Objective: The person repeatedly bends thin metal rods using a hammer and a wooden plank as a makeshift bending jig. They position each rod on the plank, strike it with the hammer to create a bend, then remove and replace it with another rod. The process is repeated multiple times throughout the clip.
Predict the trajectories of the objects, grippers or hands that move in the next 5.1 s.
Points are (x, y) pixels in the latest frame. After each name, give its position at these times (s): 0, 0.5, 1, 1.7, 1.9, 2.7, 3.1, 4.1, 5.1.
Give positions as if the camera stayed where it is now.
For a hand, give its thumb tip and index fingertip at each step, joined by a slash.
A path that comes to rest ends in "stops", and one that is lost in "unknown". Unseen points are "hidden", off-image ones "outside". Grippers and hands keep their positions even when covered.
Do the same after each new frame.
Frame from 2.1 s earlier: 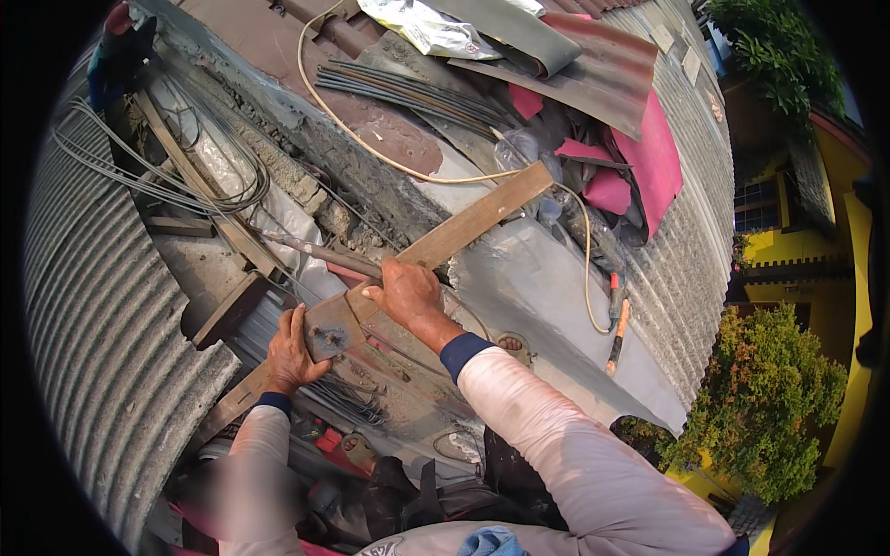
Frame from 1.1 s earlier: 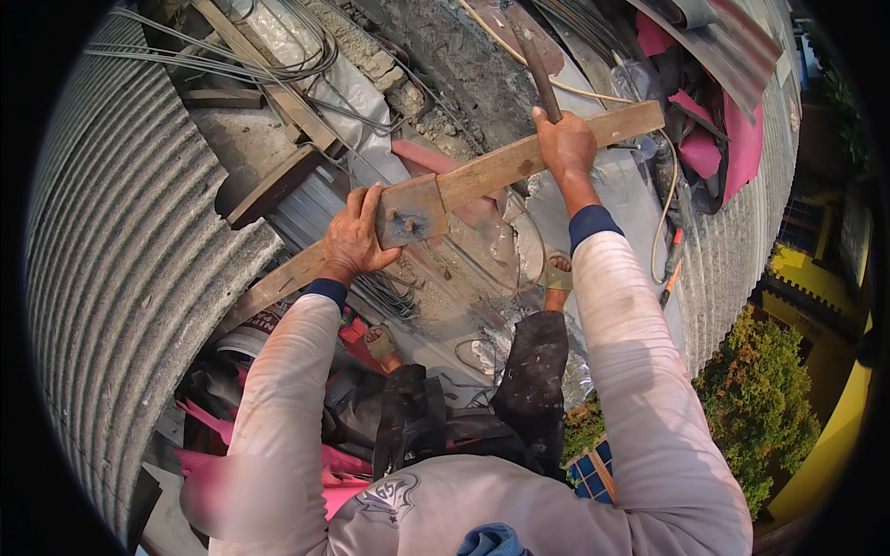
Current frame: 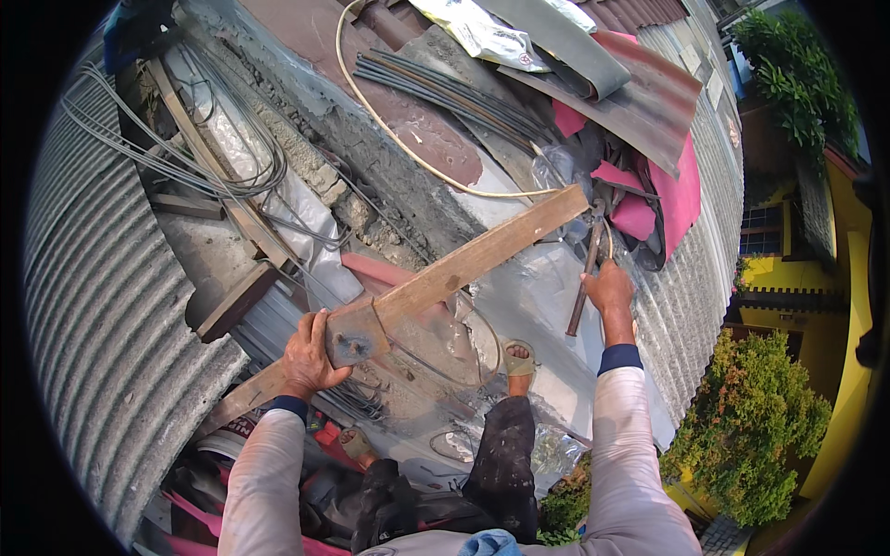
bundle of straight metal rods: (448, 93) (427, 85) (426, 84) (433, 157) (440, 216) (388, 355) (390, 334) (396, 343) (396, 343)
left hand: (347, 362)/(322, 309) (351, 371)/(325, 315) (355, 374)/(326, 316) (354, 364)/(321, 309) (349, 357)/(322, 305) (335, 358)/(313, 304) (314, 363)/(310, 336) (347, 357)/(325, 299) (350, 499)/(335, 482)
right hand: (581, 271)/(597, 269) (498, 127)/(494, 95) (496, 114)/(498, 101) (447, 99)/(454, 90) (437, 259)/(445, 236) (412, 389)/(419, 382) (408, 347)/(407, 342) (534, 430)/(541, 416) (518, 447)/(525, 429)

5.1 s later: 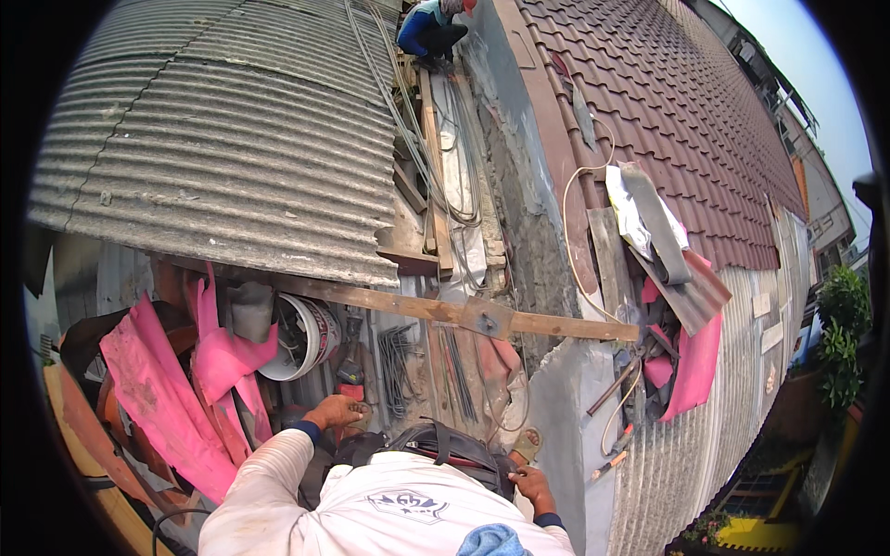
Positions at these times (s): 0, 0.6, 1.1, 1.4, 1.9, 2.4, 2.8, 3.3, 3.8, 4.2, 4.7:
left hand: (364, 420)/(358, 405) outside outside/(527, 551) (429, 416)/(432, 387) (405, 408)/(406, 387) (401, 421)/(398, 403) (385, 421)/(380, 404) (362, 427)/(357, 415) (389, 445)/(383, 442) (405, 464)/(403, 466) (411, 461)/(412, 463)
right hand: (507, 475)/(516, 471) (537, 512)/(539, 467) (558, 479)/(558, 453) (542, 466)/(543, 460) (520, 510)/(519, 511) (529, 498)/(527, 498) (525, 484)/(524, 485) (585, 413)/(582, 418) (483, 434)/(485, 440) (464, 406)/(469, 404) (467, 392)/(469, 392)

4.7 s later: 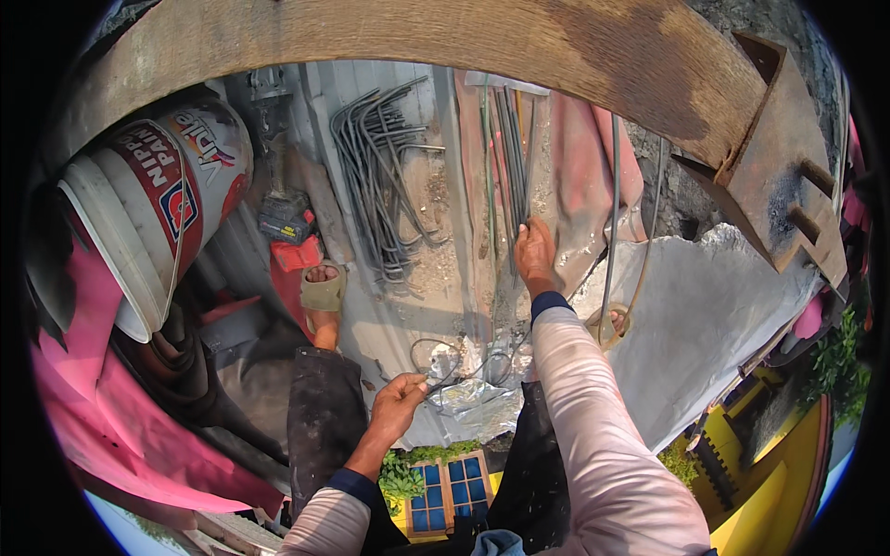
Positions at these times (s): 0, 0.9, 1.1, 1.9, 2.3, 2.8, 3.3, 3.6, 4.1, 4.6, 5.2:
thin metal rod: (520, 164) (745, 132) (739, 117) (671, 60) (672, 35) (634, 3) (491, 20) (395, 15) (384, 13) (418, 15) (370, 19)
wooden-handled hammer: (704, 414) (704, 414) (704, 414) (704, 414) (704, 414) (704, 414) (704, 414) (704, 414) (689, 407) (694, 416) (688, 403)
left hand: (425, 386)/(426, 380) (722, 170)/(678, 170) (583, 4)/(599, 62) outside outside outside outside outside outside outside outside
right hand: (525, 224)/(528, 222) (807, 240)/(826, 228) (788, 190)/(809, 164) (777, 226)/(788, 222) (779, 243)/(790, 230) (776, 225)/(786, 217) (729, 361)/(737, 351) (693, 402)/(697, 409) (677, 401)/(671, 406) (687, 408)/(676, 413) (685, 397)/(676, 404)

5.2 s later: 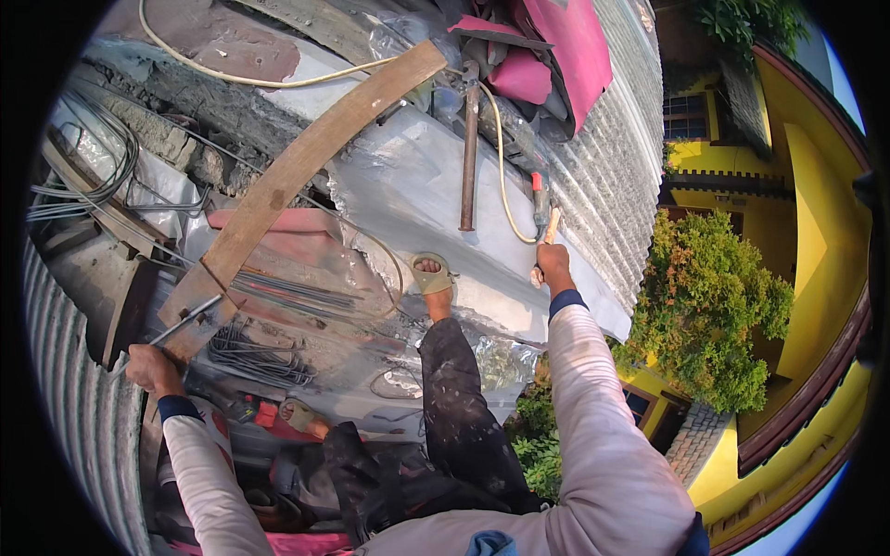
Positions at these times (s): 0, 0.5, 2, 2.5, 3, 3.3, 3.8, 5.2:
rusty metal bending bar: (470, 153) (481, 136) (211, 213) (210, 211) (227, 240) (249, 261) (273, 305) (273, 324)
thin metal rod: (170, 331) (180, 323) (176, 318) (176, 318) (175, 323) (175, 323) (168, 311) (167, 317)
right hand: (539, 242)/(543, 252) (479, 149)/(491, 157) (201, 183)/(229, 138) (225, 168)/(229, 101) (260, 187)/(276, 126) (296, 222)/(332, 172) (326, 292)/(381, 279) (327, 315)/(383, 308)

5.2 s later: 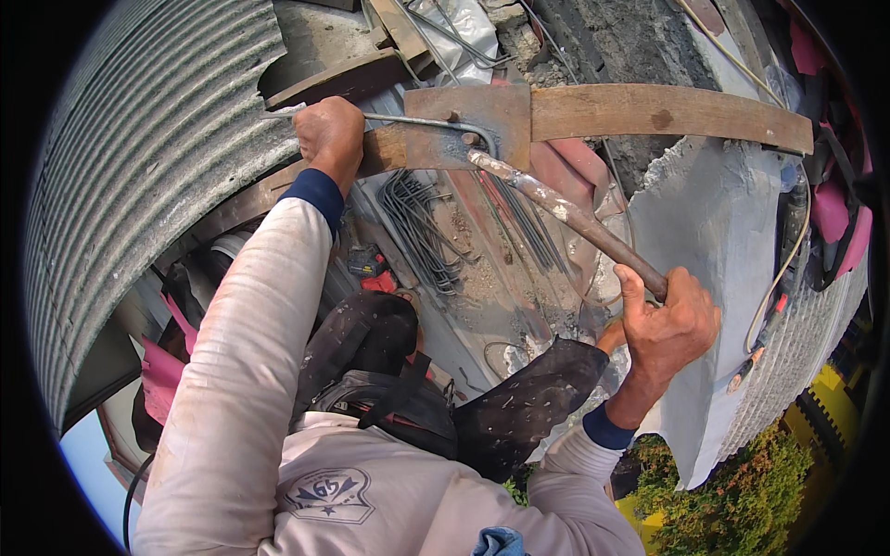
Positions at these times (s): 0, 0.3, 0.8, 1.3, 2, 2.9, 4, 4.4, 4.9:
rusty metal bending bar: (577, 220) (564, 230) (581, 59) (522, 47) (526, 32) (696, 83) (681, 115) stops
thin metal rod: (385, 118) (386, 114) (402, 107) (328, 121) (378, 117) (427, 134) (433, 120) (427, 116) (422, 118)
left hand: (324, 107)/(319, 119) (323, 107)/(322, 114) (344, 103)/(346, 109) (257, 80)/(271, 62) (431, 92)/(433, 88) (460, 131)/(443, 115) (417, 124)/(421, 116) (428, 104)/(410, 111) (422, 73)/(415, 104)
right hand: (611, 263)/(664, 305) (593, 277)/(639, 321) (566, 168)/(610, 194) (526, 119)/(573, 128) (533, 118)/(575, 124) (620, 117)/(623, 120) (608, 150)/(615, 151) stops

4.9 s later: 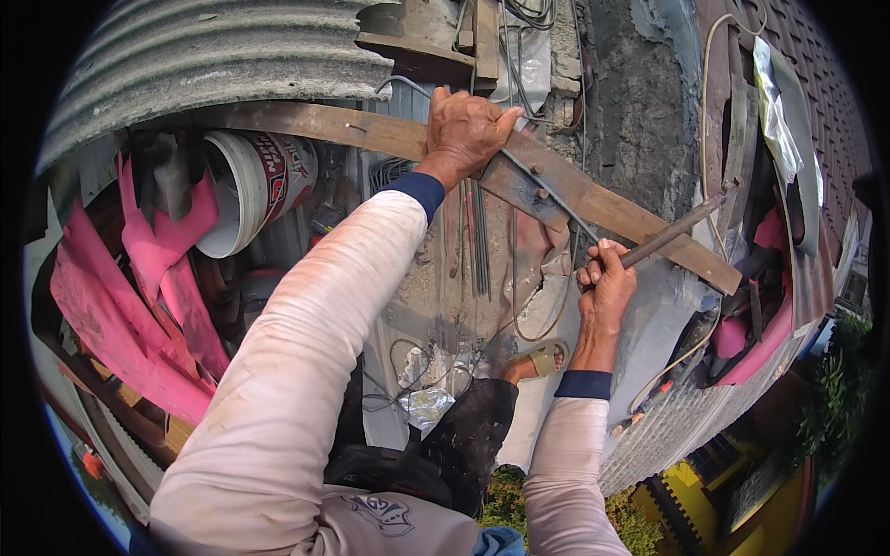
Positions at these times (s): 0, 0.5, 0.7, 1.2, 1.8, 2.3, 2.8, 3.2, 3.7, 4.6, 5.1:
rusty metal bending bar: (665, 238) (653, 224) (641, 206) (623, 181) (628, 183) (625, 198) (598, 246) (559, 271) (590, 268) (606, 132) (630, 125)
thin metal rod: (494, 145) (497, 149) (498, 151) (493, 151) (493, 151) (483, 151) (468, 146) (470, 140) (478, 137) (442, 248) hidden
left hand: (520, 115)/(494, 130) (513, 112)/(490, 125) (511, 113)/(487, 124) (509, 113)/(486, 126) (506, 109)/(481, 125) (497, 104)/(466, 125) (486, 104)/(458, 122) (494, 101)/(470, 112) (504, 114)/(481, 130) (497, 241)/(457, 250) (372, 216)/(376, 232)
right hand: (604, 240)/(606, 243) (707, 246)/(696, 277) (697, 194)/(704, 212) (668, 134)/(682, 145) (664, 184)/(698, 160) (652, 201)/(694, 190) (623, 267)/(664, 281) (575, 306)/(603, 338) (600, 308)/(621, 335) (580, 191)/(606, 211) (608, 197)/(625, 210)

